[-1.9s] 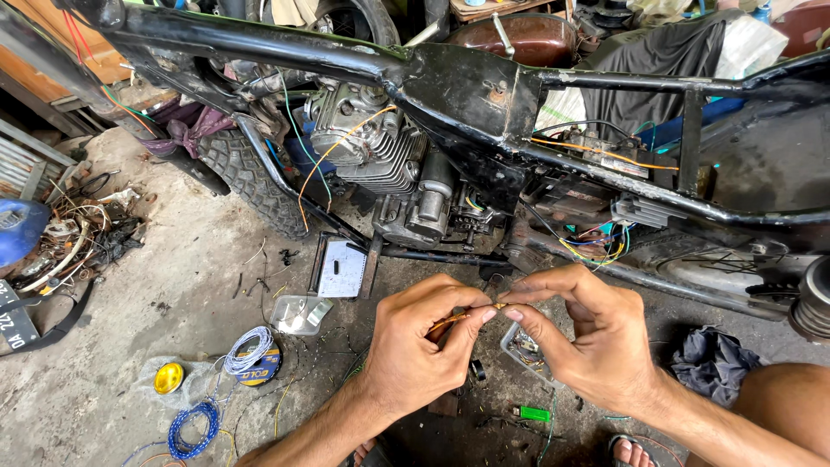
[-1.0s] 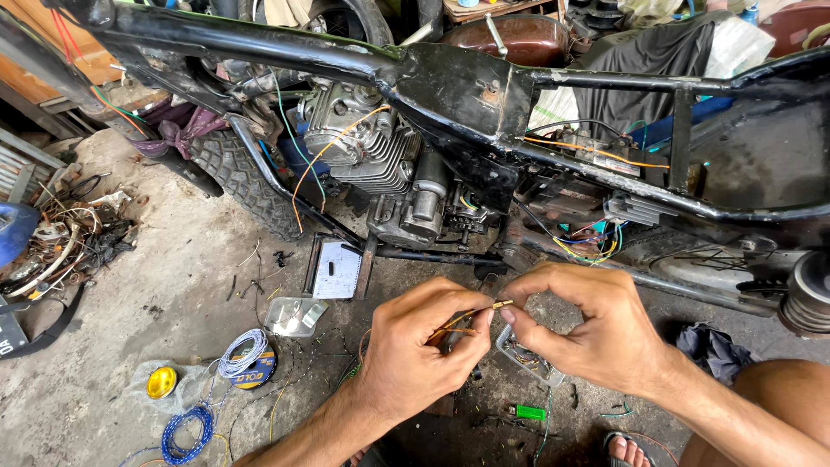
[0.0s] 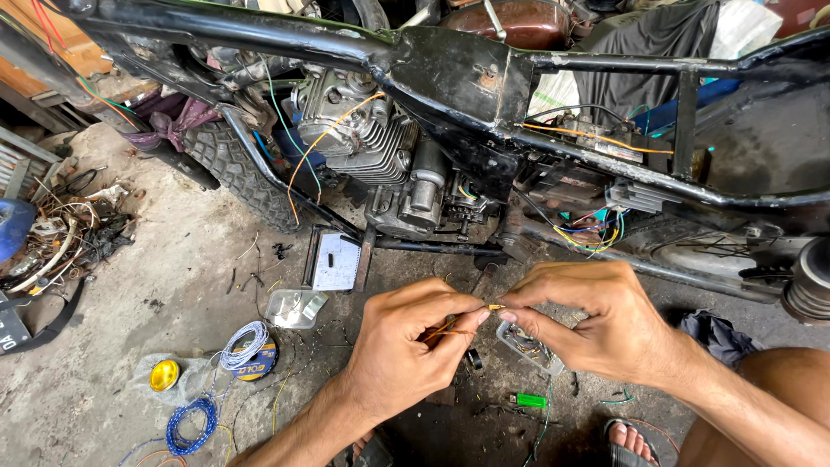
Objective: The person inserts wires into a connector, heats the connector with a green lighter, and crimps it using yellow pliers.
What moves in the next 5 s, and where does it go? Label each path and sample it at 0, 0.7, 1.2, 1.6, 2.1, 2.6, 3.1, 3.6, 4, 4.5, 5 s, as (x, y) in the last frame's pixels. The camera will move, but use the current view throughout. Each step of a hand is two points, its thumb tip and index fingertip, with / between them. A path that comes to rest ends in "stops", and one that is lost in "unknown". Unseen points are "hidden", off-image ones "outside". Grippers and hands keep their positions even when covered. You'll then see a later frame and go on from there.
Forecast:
orange wire with brass connector: (454, 322) (459, 325) (471, 321) (462, 318) (466, 319) (446, 304) (449, 292) (537, 277) (535, 275) (478, 297) (469, 304)
yellow-handled pliers: hidden hidden hidden hidden hidden hidden hidden (626, 351) (635, 349) (645, 313) (589, 323)
left hand: (479, 310)/(484, 314) (491, 317)/(496, 311) (495, 322)/(495, 311) (484, 311)/(486, 302) (486, 309)/(490, 301) (475, 304)/(476, 299) (482, 290)/(484, 291) (564, 285)/(567, 284) (568, 286)/(572, 283) (520, 296)/(527, 291) (523, 300)/(529, 301)
right hand: (505, 317)/(501, 309) (508, 315)/(510, 311) (510, 309)/(510, 310) (506, 312)/(503, 302) (506, 313)/(508, 304) (485, 302)/(484, 292) (581, 336)/(590, 335) (622, 367)/(625, 365) (626, 352)/(642, 347) (638, 319)/(644, 331) (583, 333)/(554, 311)

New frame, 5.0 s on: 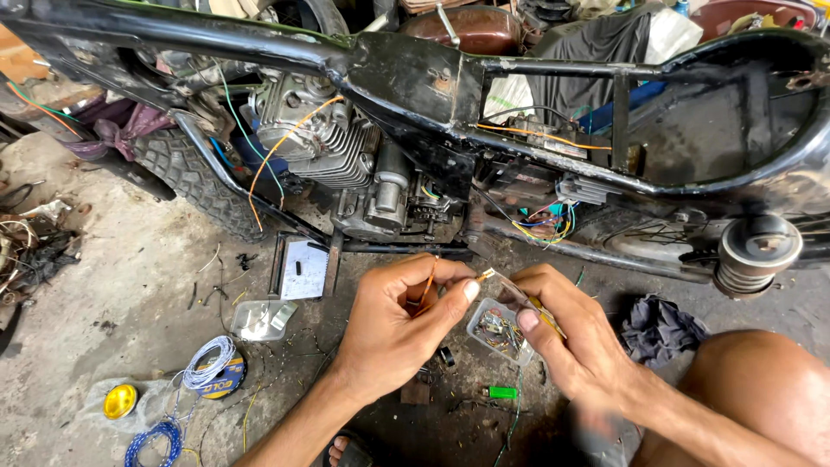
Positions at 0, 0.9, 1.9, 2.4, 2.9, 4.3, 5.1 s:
orange wire with brass connector: (424, 296) (421, 295) (421, 300) (421, 301) (423, 304) (427, 313) (423, 313)
yellow-handled pliers: (534, 306) (522, 300) (524, 312) (525, 316) (525, 324) (516, 324) (517, 318)
left hand: (474, 289)/(479, 289) (469, 290)/(478, 289) (465, 292)/(470, 296) (469, 297)/(471, 305) (468, 301)/(469, 311) (468, 293)/(467, 297) (467, 296)/(470, 301)
right hand: (528, 315)/(505, 298) (511, 299)/(509, 281) (511, 311)/(511, 298) (511, 319)/(510, 302) (506, 317)/(519, 321) (512, 326)/(512, 331) (512, 324)/(504, 316)

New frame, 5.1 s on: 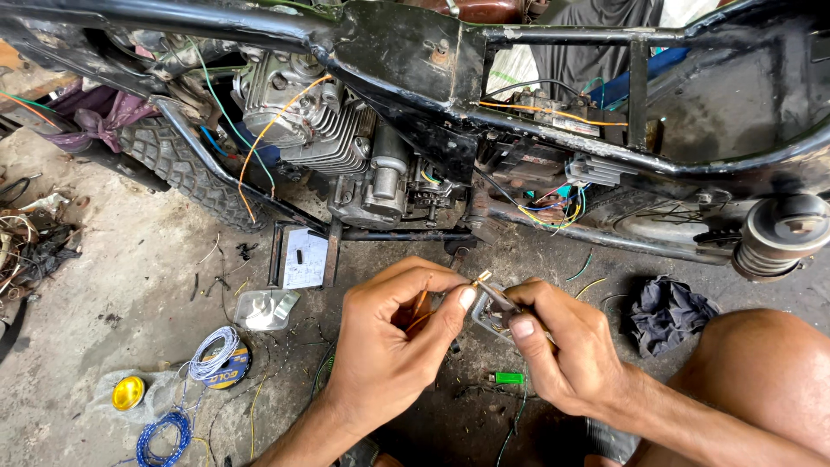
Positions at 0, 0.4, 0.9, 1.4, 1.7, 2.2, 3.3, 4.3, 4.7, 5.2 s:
yellow-handled pliers: (523, 314) (520, 311) (509, 304) (512, 305) (513, 308) (510, 302) stops
right hand: (517, 321)/(509, 311) (521, 326)/(508, 310) (511, 316)/(502, 310) (517, 308)/(516, 325) (518, 311)/(519, 327) (517, 307)/(515, 318) (518, 311)/(505, 310) (517, 309)/(512, 318) stops

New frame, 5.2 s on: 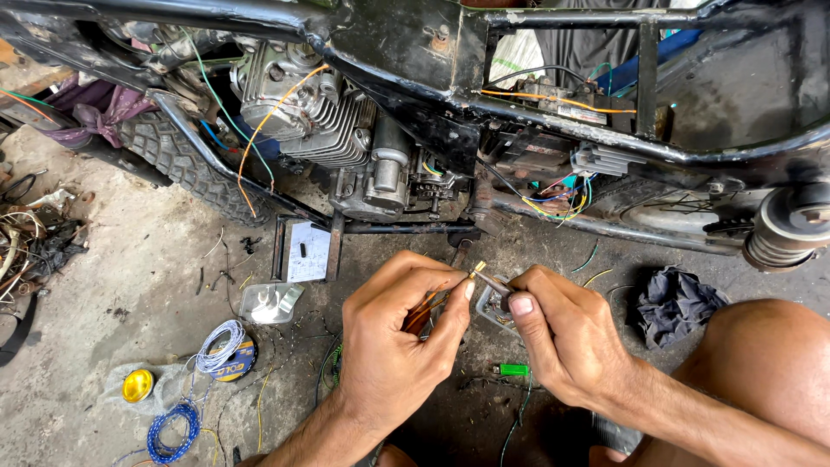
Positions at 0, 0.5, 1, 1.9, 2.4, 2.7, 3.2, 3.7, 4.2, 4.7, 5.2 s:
orange wire with brass connector: (423, 311) (423, 317) (420, 313) (421, 315) (480, 260) (490, 252) (500, 253) (485, 279) (490, 235) (500, 241) (503, 244)
yellow-handled pliers: (514, 293) (522, 304) (511, 294) (517, 298) (526, 280) (543, 258) (540, 242) (526, 270) (507, 311) (513, 300) (515, 296)
left hand: (466, 284)/(469, 289) (468, 289)/(471, 295) (466, 282)/(468, 284) (467, 283)/(470, 285) (480, 272)/(480, 267) (492, 268)/(498, 260) (474, 276)/(477, 266) (474, 283)/(471, 285) (455, 264)/(451, 273) (470, 274)/(464, 279) (471, 274)/(466, 284)
right hand: (519, 299)/(517, 313) (510, 300)/(528, 315) (518, 300)/(513, 320) (513, 301)/(525, 312) (490, 304)/(478, 281) (493, 280)/(491, 262) (503, 264)/(502, 264) (494, 283)/(508, 287) (488, 316)/(499, 331) (495, 303)/(505, 315) (504, 296)/(509, 308)

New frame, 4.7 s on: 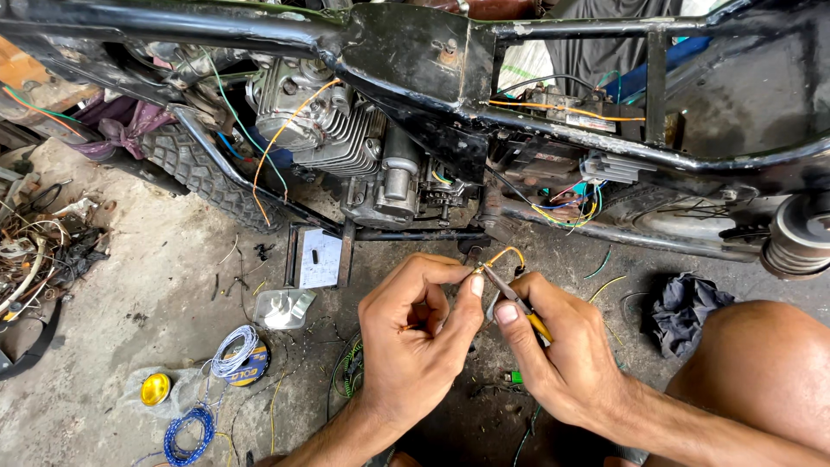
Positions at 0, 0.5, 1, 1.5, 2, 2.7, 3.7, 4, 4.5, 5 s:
orange wire with brass connector: (508, 249) (511, 252) (506, 245) (508, 247) (508, 249) (505, 255) (499, 256) (491, 255) (467, 252) (469, 252)
yellow-handled pliers: (523, 307) (524, 304) (513, 294) (514, 294) (511, 294) (509, 297) stops
left hand: (478, 282)/(472, 287) (479, 282)/(475, 292) (473, 276)/(468, 288) (478, 279)/(472, 293) (469, 281)/(469, 288) (467, 287)/(476, 314) (466, 287)/(468, 310) (468, 293)/(465, 311) (451, 288)/(451, 301) (454, 289)/(450, 306)
right hand: (504, 310)/(515, 322) (513, 304)/(518, 315) (520, 298)/(509, 317) (521, 300)/(519, 327) (519, 303)/(501, 305) (515, 308)/(512, 313) (516, 309)/(511, 320) (516, 308)/(521, 330) (514, 305)/(505, 322) (514, 303)/(507, 321)

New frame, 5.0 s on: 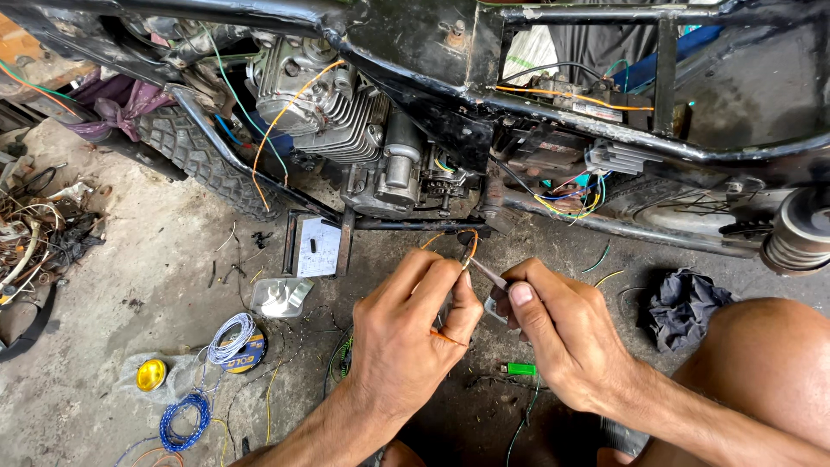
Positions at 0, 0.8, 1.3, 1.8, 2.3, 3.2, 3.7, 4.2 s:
orange wire with brass connector: (473, 236) (492, 241) (499, 241) (506, 241) (479, 242) (544, 330) (559, 333) (557, 338)
yellow-handled pliers: (507, 287) (506, 292) (513, 289) (513, 287) (540, 298) (543, 279) (543, 294) (543, 298)
left hand: (458, 273)/(454, 290) (468, 278)/(465, 295) (470, 275)/(468, 298) (472, 270)/(476, 298) (434, 260)/(441, 283) (474, 293)/(478, 319) (486, 297)/(489, 319) (489, 298)/(489, 320)
right hand: (517, 289)/(508, 308) (520, 295)/(500, 309) (523, 292)/(513, 310) (522, 292)/(506, 305) (533, 294)/(527, 281) (527, 301)/(529, 256) (528, 313)/(536, 269) (525, 321)/(542, 278)

